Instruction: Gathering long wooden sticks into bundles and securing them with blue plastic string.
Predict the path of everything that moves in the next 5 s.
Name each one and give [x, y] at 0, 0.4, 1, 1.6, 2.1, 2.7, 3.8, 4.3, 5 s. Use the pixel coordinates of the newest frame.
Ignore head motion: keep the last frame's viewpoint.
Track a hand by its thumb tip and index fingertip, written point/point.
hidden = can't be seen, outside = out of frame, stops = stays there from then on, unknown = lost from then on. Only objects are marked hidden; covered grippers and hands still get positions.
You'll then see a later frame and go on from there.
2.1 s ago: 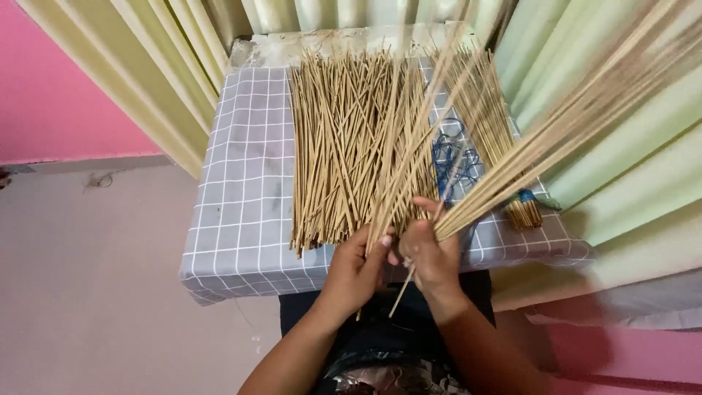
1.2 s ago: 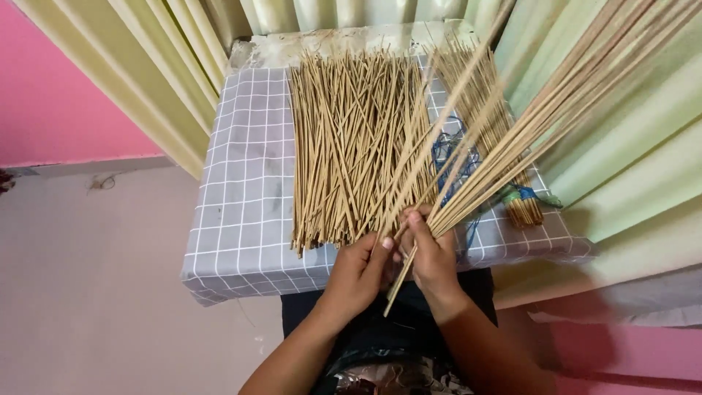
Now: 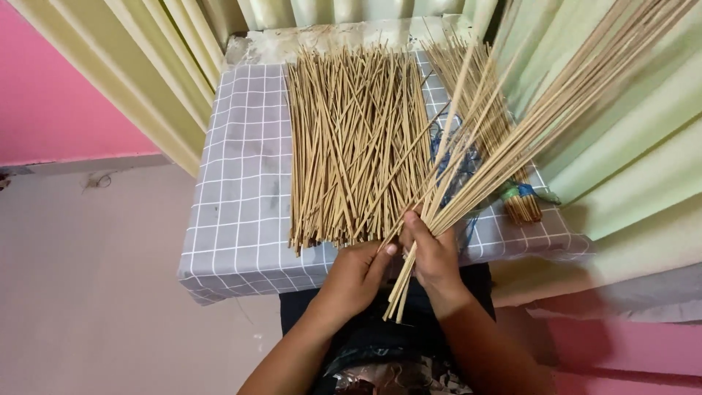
bundle of long wooden sticks: [537, 123] [555, 132] [564, 138] [622, 187] [545, 99] [588, 122] [516, 113] [545, 134] [532, 117]
few thin wooden sticks: [455, 159] [466, 147] [475, 145] hidden hidden hidden hidden hidden hidden
few thin wooden sticks: hidden hidden hidden hidden [295, 157] [276, 140] [385, 129] [419, 139] [421, 133]
left hand: [390, 248]/[385, 276] [393, 252]/[383, 284] [420, 281]/[399, 293] [371, 270]/[361, 263] [300, 187]/[292, 193] [278, 172]/[275, 175] [376, 222]/[393, 240] [386, 238]/[390, 260] [384, 238]/[387, 267]
right hand: [415, 209]/[409, 211] [421, 210]/[413, 205] [421, 218]/[419, 215] [644, 167]/[620, 183] [474, 177]/[475, 203] [501, 176]/[487, 206] [407, 202]/[401, 202] [392, 214]/[393, 209] [405, 213]/[401, 206]

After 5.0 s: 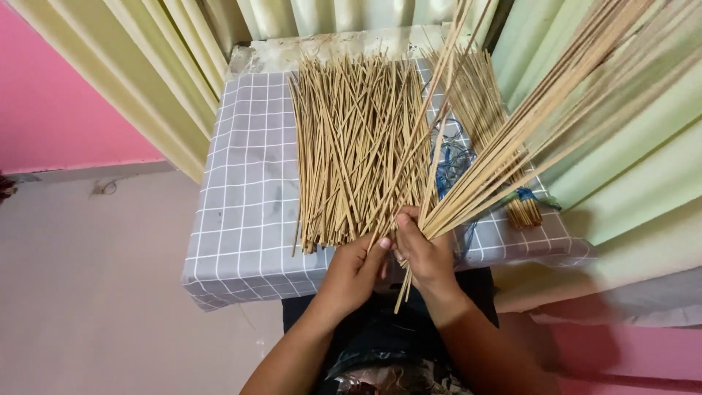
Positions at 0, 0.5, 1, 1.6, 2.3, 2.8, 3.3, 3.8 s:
bundle of long wooden sticks: [532, 121] [549, 139] [549, 134] [548, 161] [611, 164] [570, 118] [595, 146] [587, 132]
few thin wooden sticks: [422, 137] [434, 149] [451, 161] [457, 157] hidden hidden hidden hidden
few thin wooden sticks: hidden hidden hidden hidden hidden [303, 161] [272, 145] [271, 105]
left hand: [387, 241]/[389, 270] [387, 246]/[395, 271] [387, 249]/[390, 280] [417, 288]/[392, 287] [284, 200]/[283, 203] [304, 183]/[300, 190] [272, 181]/[269, 181] [277, 164]/[285, 177]
right hand: [407, 216]/[403, 209] [414, 214]/[408, 202] [410, 218]/[401, 211] [416, 223]/[411, 223] [538, 174]/[538, 192] [480, 193]/[482, 207] [500, 187]/[494, 209] [485, 178]/[476, 197]

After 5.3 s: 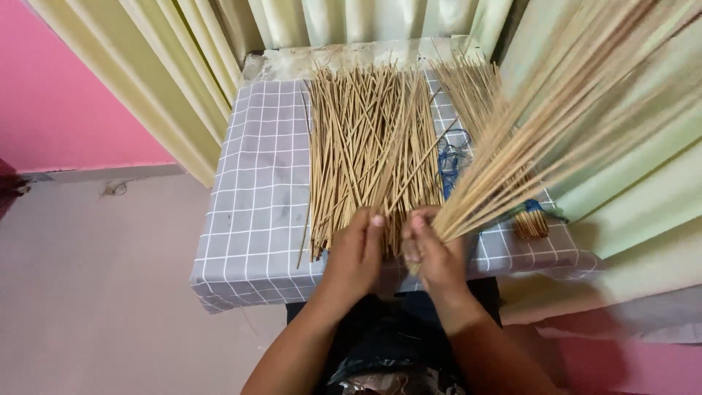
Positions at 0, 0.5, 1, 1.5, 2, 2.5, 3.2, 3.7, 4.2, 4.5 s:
bundle of long wooden sticks: [537, 132] [564, 165] [529, 136] [552, 145] [562, 152] [550, 147] [525, 160] [621, 203] [569, 133] [549, 115]
few thin wooden sticks: [397, 143] [411, 143] [407, 135] [443, 143] [430, 135] [469, 157] hidden hidden hidden hidden
left hand: [377, 220]/[386, 229] [389, 235]/[401, 222] [384, 237]/[396, 226] [395, 248]/[409, 253] [386, 243]/[399, 262] [396, 251]/[406, 253] [441, 318]/[429, 303] [431, 309]/[422, 275] [414, 305]/[415, 287] [411, 268]/[413, 240]
right hand: [420, 217]/[417, 213] [440, 215]/[440, 204] [423, 218]/[408, 222] [414, 226]/[412, 223] [434, 218]/[421, 218] [422, 222]/[418, 217] [442, 268]/[441, 271] [581, 208]/[550, 246] [484, 193]/[488, 201] [503, 176]/[485, 186]

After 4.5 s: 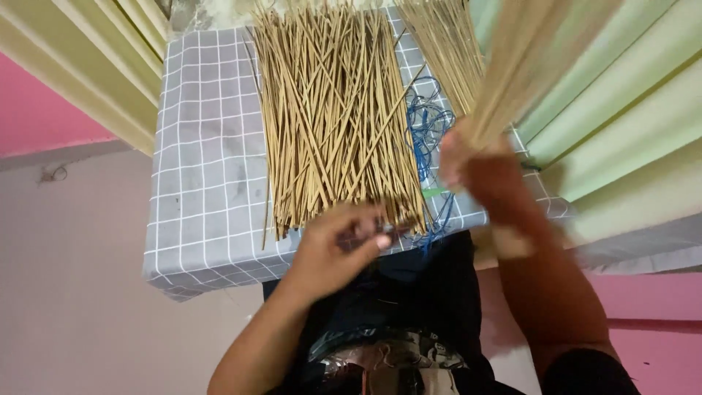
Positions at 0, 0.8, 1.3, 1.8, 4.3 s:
bundle of long wooden sticks: [521, 60] [165, 169] [172, 168] [196, 240] [255, 119]
blue plastic string: [426, 132] [426, 132] [426, 132] [426, 132] [388, 93]
left hand: [381, 244]/[382, 213] [309, 203]/[319, 238] [345, 241]/[340, 247] [336, 234]/[323, 243] [404, 178]/[293, 54]
right hand: [474, 134]/[456, 147] [337, 274]/[347, 266] [343, 277]/[359, 282] [353, 274]/[355, 255] outside

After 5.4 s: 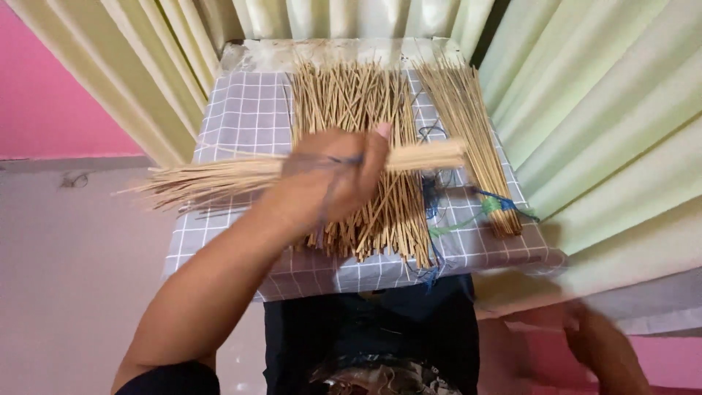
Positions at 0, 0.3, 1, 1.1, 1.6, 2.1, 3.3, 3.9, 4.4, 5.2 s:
bundle of long wooden sticks: [296, 170] [325, 198] [273, 192] [262, 191] [283, 204] [279, 217] [282, 213] [287, 202] [286, 204] [266, 185]
blue plastic string: [340, 170] [394, 223] [377, 239] [367, 224] [372, 239] [369, 248] [384, 249] [378, 232] [380, 217] [378, 199]
left hand: [390, 128]/[369, 179] [436, 190]/[401, 230] [401, 192]/[382, 204] [379, 176]/[361, 194] [386, 190]/[372, 206] [385, 211]/[366, 222] [395, 223]/[377, 228] [388, 209]/[368, 216] [389, 194]/[369, 213] [383, 180]/[362, 191]
right hand: [572, 326]/[573, 315] [447, 244]/[450, 200] [413, 215]/[398, 226] [383, 252]/[376, 260] [386, 286]/[370, 270] [380, 303]/[359, 282] [429, 186]/[417, 183] [404, 238]/[402, 232] [383, 231]/[379, 234] [426, 202]/[412, 215]

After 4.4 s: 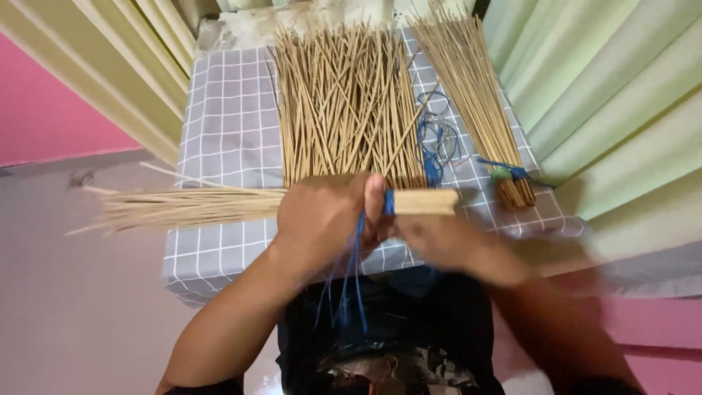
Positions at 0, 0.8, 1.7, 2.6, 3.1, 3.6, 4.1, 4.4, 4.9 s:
bundle of long wooden sticks: [274, 204] [255, 182] [267, 162] [364, 96] [365, 125] [362, 139] stops
blue plastic string: [378, 212] [378, 190] [388, 190] [429, 191] [389, 202] [400, 200] [390, 195] [388, 223] [390, 216]
left hand: [386, 188]/[367, 206] [381, 169]/[361, 181] [385, 160]/[371, 156] [419, 207]/[425, 191] [377, 204]/[388, 190] [394, 204]/[404, 194] [395, 207]/[396, 204] [380, 223]/[386, 221] [376, 219]/[394, 196]
right hand: [385, 223]/[381, 226] [430, 190]/[416, 204] [406, 176]/[396, 189] [439, 194]/[423, 194] [427, 208]/[395, 198] [405, 188]/[406, 179] [393, 198]/[386, 189] [399, 216]/[390, 219] [397, 213]/[384, 202]

